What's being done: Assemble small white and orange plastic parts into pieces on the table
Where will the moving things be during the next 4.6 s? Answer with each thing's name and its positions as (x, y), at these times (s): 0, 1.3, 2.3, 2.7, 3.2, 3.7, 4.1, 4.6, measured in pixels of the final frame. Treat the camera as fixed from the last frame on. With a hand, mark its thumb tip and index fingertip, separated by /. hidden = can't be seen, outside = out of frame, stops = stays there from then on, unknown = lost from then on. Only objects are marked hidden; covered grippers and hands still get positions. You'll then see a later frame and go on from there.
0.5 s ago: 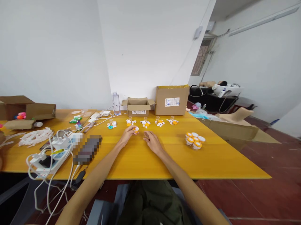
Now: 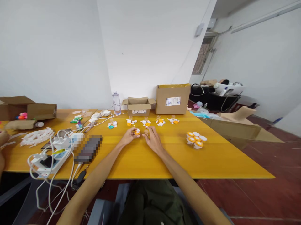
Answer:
orange plastic cap: (136, 133) (140, 137) (139, 138) (140, 138) (139, 136) (138, 134) stops
white plastic insert: (138, 131) (143, 136) (143, 137) (143, 137) (144, 136) (153, 131) (150, 132) (147, 133)
left hand: (142, 137)/(139, 132) (145, 141)/(142, 137) (144, 142)/(141, 138) (144, 142)/(142, 138) (143, 141)/(141, 136) (139, 138)/(139, 133) stops
right hand: (143, 135)/(142, 129) (141, 137)/(141, 138) (141, 139)/(142, 139) (141, 139)/(142, 139) (141, 137)/(141, 137) (150, 130)/(151, 131) (146, 132)/(149, 132) (144, 134)/(145, 134)

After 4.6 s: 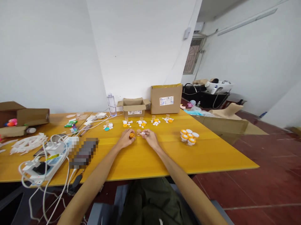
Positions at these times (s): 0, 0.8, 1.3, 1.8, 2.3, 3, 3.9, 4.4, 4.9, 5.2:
white plastic insert: (143, 133) (144, 133) (142, 135) (138, 134) stops

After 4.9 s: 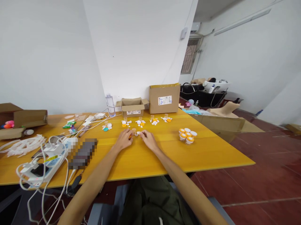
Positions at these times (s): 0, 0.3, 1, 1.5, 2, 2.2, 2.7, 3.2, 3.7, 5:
left hand: (130, 138)/(134, 137) (131, 139)/(134, 136) (137, 136)/(137, 137) (138, 136)/(137, 135) (138, 138)/(139, 136) (139, 138)/(139, 136) (138, 138)/(139, 136) (138, 139)/(139, 136) (138, 138)/(138, 136) (135, 137)/(138, 137)
right hand: (139, 133)/(140, 137) (138, 134)/(139, 137) (137, 136)/(135, 137) (136, 135)/(136, 137) (136, 135)/(138, 140) (136, 135)/(138, 140) (136, 135)/(138, 140) (136, 135)/(138, 141) (137, 134)/(138, 141) (135, 137)/(134, 138)

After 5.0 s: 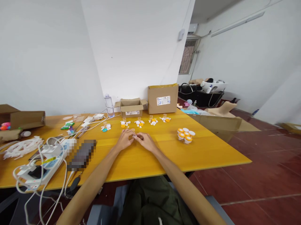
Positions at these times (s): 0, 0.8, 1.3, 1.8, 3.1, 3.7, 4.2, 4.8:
right hand: (134, 137)/(133, 139) (137, 139)/(134, 139) (136, 138)/(135, 139) (137, 139)/(137, 142) (136, 141)/(134, 142) (136, 140)/(135, 141) (136, 140)/(135, 141) (140, 136)/(139, 138)

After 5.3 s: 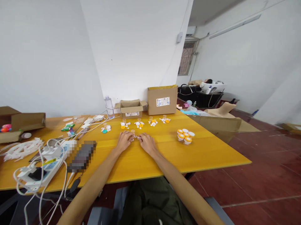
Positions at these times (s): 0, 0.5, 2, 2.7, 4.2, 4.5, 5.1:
orange plastic cap: hidden hidden (130, 141) (130, 141) (133, 135) (132, 136) (128, 132)
left hand: (132, 137)/(136, 136) (127, 138)/(129, 137) (132, 145)/(132, 142) (132, 145)/(132, 142) (133, 137)/(132, 138) (134, 138)/(134, 135) (129, 133)/(128, 131)
right hand: (139, 139)/(137, 139) (134, 142)/(131, 141) (132, 143)/(130, 144) (133, 143)/(130, 144) (136, 138)/(132, 139) (135, 139)/(131, 140) (135, 139)/(130, 137)

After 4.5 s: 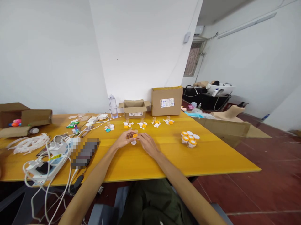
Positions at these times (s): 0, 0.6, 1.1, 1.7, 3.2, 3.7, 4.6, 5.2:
left hand: (137, 138)/(137, 134) (132, 133)/(131, 131) (131, 134)/(131, 132) (131, 136)/(131, 136) (135, 143)/(134, 145) stops

